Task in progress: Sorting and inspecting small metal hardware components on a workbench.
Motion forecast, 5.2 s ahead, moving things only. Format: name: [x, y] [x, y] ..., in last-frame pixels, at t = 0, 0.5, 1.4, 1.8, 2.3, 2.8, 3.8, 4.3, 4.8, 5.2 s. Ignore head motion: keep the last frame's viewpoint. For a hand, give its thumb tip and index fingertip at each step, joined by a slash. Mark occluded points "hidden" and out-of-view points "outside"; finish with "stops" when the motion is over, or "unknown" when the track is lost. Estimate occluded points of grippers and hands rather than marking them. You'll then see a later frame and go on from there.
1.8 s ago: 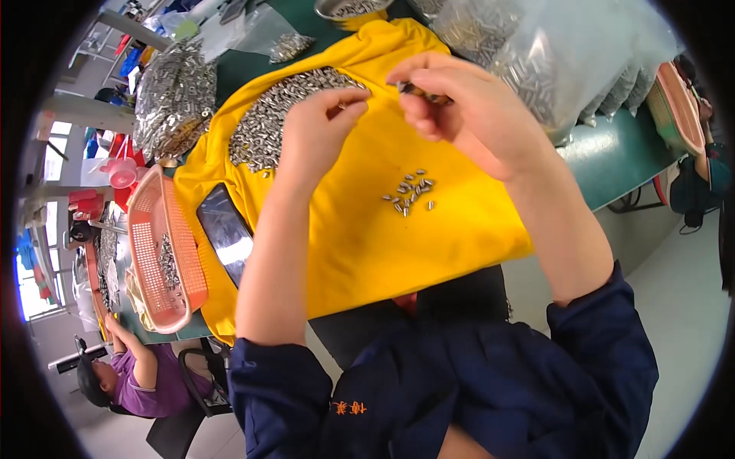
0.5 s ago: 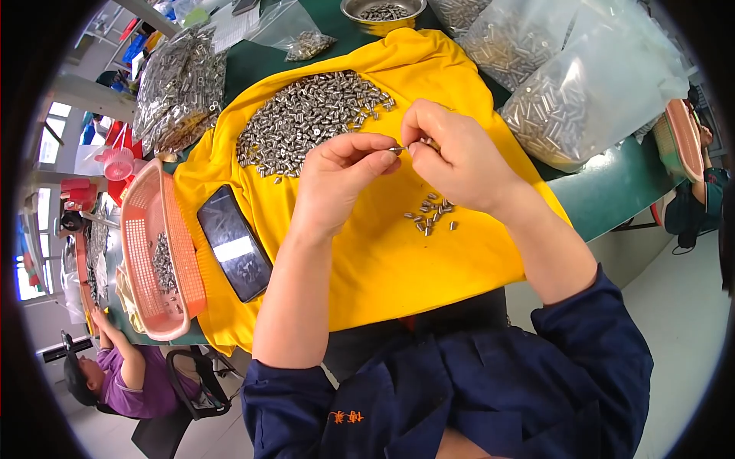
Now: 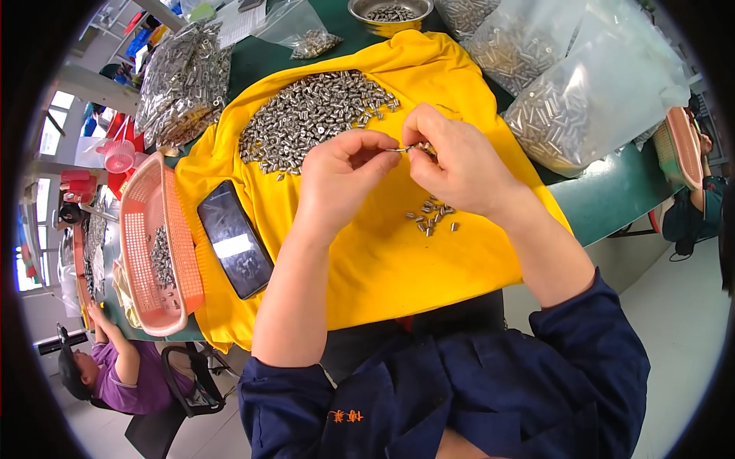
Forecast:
small metal pin gauge tool: [416, 147] [420, 141] [418, 141] [439, 121] [435, 119] [426, 133] [417, 143] [420, 142] [420, 150] [440, 117]
small silver metal cap: [389, 150] [378, 138] [396, 145] [429, 196] hidden hidden hidden hidden hidden hidden
small silver metal cap: hidden hidden hidden hidden [356, 143] [388, 138] [384, 149] [391, 144] [398, 154] hidden
left hand: [386, 153]/[387, 146] [370, 139]/[377, 129] [389, 149]/[391, 139] [411, 197]/[420, 183] [356, 147]/[357, 140] [380, 139]/[383, 130] [379, 152]/[381, 141] [375, 144]/[378, 133] [389, 154]/[391, 145] [403, 185]/[409, 170]
right hand: [420, 147]/[422, 139] [420, 143]/[421, 135] [416, 144]/[417, 141] [439, 121]/[440, 119] [432, 123]/[432, 120] [428, 136]/[426, 133] [415, 147]/[417, 139] [418, 148]/[420, 143] [415, 156]/[420, 150] [435, 122]/[433, 118]

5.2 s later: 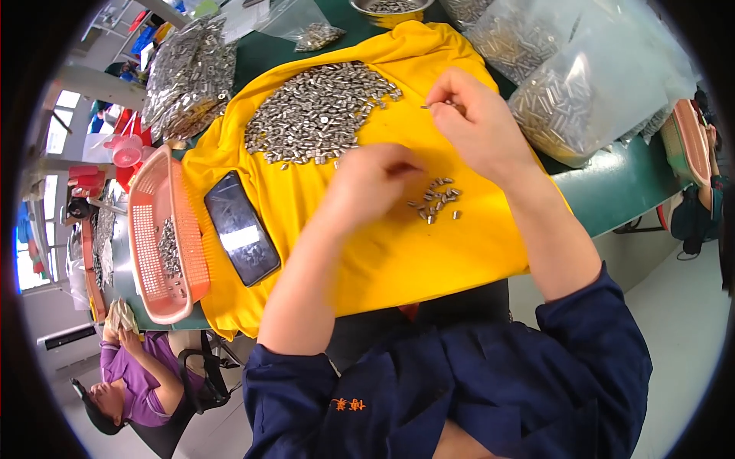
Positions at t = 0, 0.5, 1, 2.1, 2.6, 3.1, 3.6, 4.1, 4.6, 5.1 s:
small metal pin gauge tool: [441, 104] [435, 106] [431, 110] [421, 126] [419, 137] [419, 133] stops
small silver metal cap: hidden hidden [340, 124] [397, 129] [401, 140] [393, 136] [398, 138] [381, 133] [385, 128] [397, 135]
left hand: [406, 173]/[412, 158] [344, 147]/[344, 130] [341, 128]/[342, 120] [383, 131]/[389, 122] [389, 143]/[392, 132] [390, 141]/[390, 124] [389, 142]/[391, 131] [382, 138]/[379, 127] [374, 130]/[380, 120] [382, 134]/[388, 126]
right hand: [435, 110]/[434, 106] [431, 111]/[430, 108] [426, 114]/[427, 109] [415, 131]/[416, 124] [414, 142]/[416, 135] [414, 137]/[415, 128] [414, 140]/[416, 131] [416, 131]/[418, 124] [415, 132]/[417, 124] [413, 136]/[415, 131]

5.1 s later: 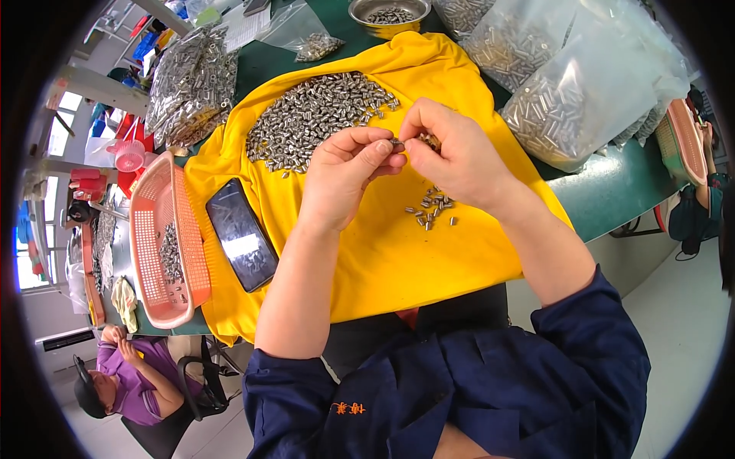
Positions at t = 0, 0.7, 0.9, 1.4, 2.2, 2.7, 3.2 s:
small metal pin gauge tool: [419, 139] [440, 106] [438, 106] [432, 115] [416, 148] [422, 133] [419, 135]
small silver metal cap: hidden hidden [368, 143] [374, 136] [396, 151] [379, 139] [390, 143]
left hand: [381, 143]/[387, 135] [416, 187]/[427, 175] [367, 145]/[370, 136] [375, 144]/[372, 136] [395, 158]/[391, 145] [379, 145]/[376, 135] [381, 145]/[383, 135]
right hand: [411, 144]/[413, 139] [435, 108]/[435, 107] [432, 109]/[433, 107] [425, 121]/[427, 117] [413, 153]/[415, 146] [414, 140]/[418, 131] [414, 140]/[414, 136]

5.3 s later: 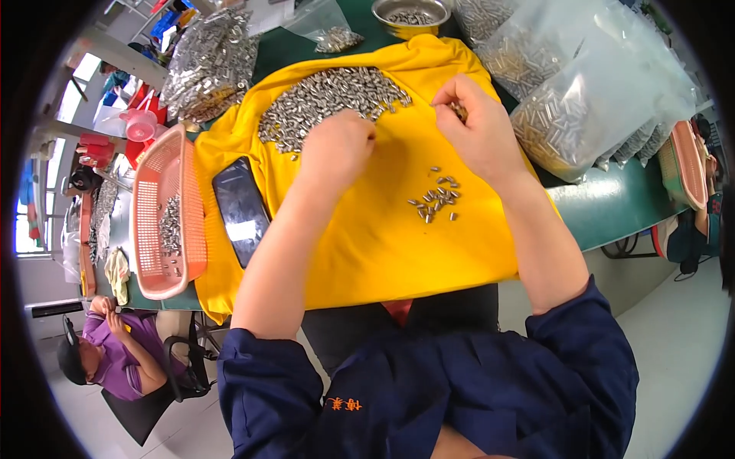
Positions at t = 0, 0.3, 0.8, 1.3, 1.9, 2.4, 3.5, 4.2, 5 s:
small metal pin gauge tool: [450, 106] [454, 109] [431, 124] [431, 123] [430, 138] [428, 137] [428, 136] [432, 133] [424, 141]
small silver metal cap: hidden [370, 130] [397, 145] [403, 133] [410, 142] [407, 140] [410, 140] [388, 135] [404, 143]
left hand: [369, 141]/[367, 137] [371, 132]/[371, 128] [394, 145]/[396, 137] [397, 136]/[400, 124] [402, 144]/[404, 132] [399, 139]/[403, 132] [402, 143]/[403, 133] [383, 137]/[383, 125] [396, 147]/[397, 136]
right hand: [442, 109]/[443, 103] [443, 112]/[445, 106] [423, 127]/[423, 122] [425, 126]/[426, 123] [424, 142]/[425, 136] [419, 142]/[423, 135] [422, 140]/[425, 133] [431, 134]/[432, 128] [416, 147]/[420, 141]

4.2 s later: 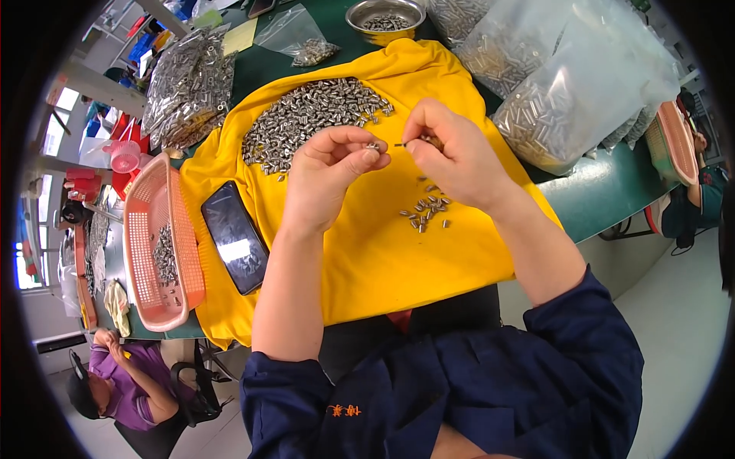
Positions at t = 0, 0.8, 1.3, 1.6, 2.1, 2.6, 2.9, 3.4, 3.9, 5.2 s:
small metal pin gauge tool: [417, 141] [410, 150] [426, 127] [432, 114] [419, 125] [416, 126] [416, 132] [409, 145] [411, 151] [413, 151]
small silver metal cap: [373, 147] [390, 153] [380, 27] hidden hidden hidden hidden hidden hidden hidden
small silver metal cap: hidden hidden hidden hidden hidden [332, 133] [356, 132] [383, 152] [390, 159] [390, 159]
left hand: [368, 149]/[367, 137] [383, 158]/[382, 147] [378, 39]/[375, 27] [342, 47]/[339, 31] [345, 143]/[341, 127] [329, 132]/[331, 128] [341, 131]/[351, 122] [375, 156]/[379, 144] [380, 160]/[389, 150] [377, 162]/[379, 152]
right hand: [416, 142]/[417, 136] [402, 157]/[406, 150] [419, 130]/[424, 122] [424, 120]/[425, 114] [413, 129]/[415, 123] [410, 133]/[411, 126] [411, 138]/[413, 132] [410, 148]/[408, 145] [407, 157]/[409, 152] [406, 158]/[407, 154]

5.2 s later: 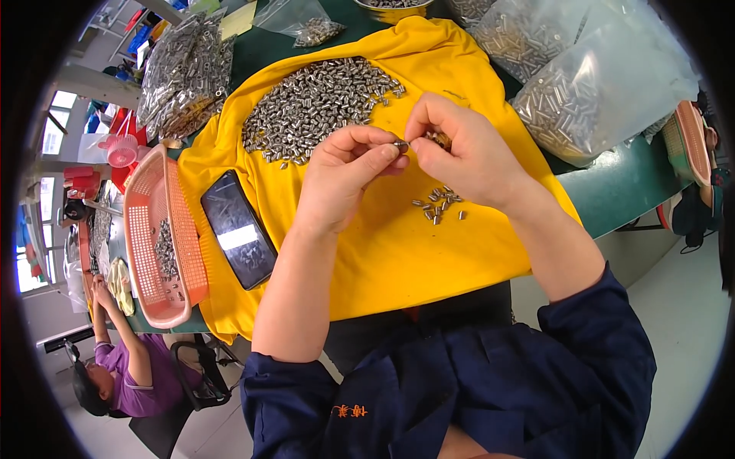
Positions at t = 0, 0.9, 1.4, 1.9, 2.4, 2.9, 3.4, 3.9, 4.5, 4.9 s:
small metal pin gauge tool: [426, 138] [448, 103] [438, 108] [425, 126] [421, 140] [430, 123] [421, 130] [422, 138] [442, 103] [435, 102]
small silver metal cap: hidden hidden [355, 128] [391, 138] [399, 144] [383, 141] [389, 137] [402, 142] hidden hidden
left hand: [387, 149]/[389, 137] [372, 144]/[373, 131] [354, 131]/[351, 125] [386, 144]/[385, 132] [394, 148]/[394, 136] [377, 145]/[382, 132] [377, 138]/[382, 124] [392, 143]/[396, 135] [410, 172]/[420, 159] [368, 126]/[363, 122]
right hand: [419, 146]/[420, 141] [443, 106]/[442, 99] [432, 114]/[434, 106] [424, 131]/[424, 127] [418, 147]/[420, 137] [423, 128]/[424, 123] [420, 139]/[419, 133] [416, 142]/[419, 136] [436, 107]/[436, 106] [429, 106]/[429, 105]

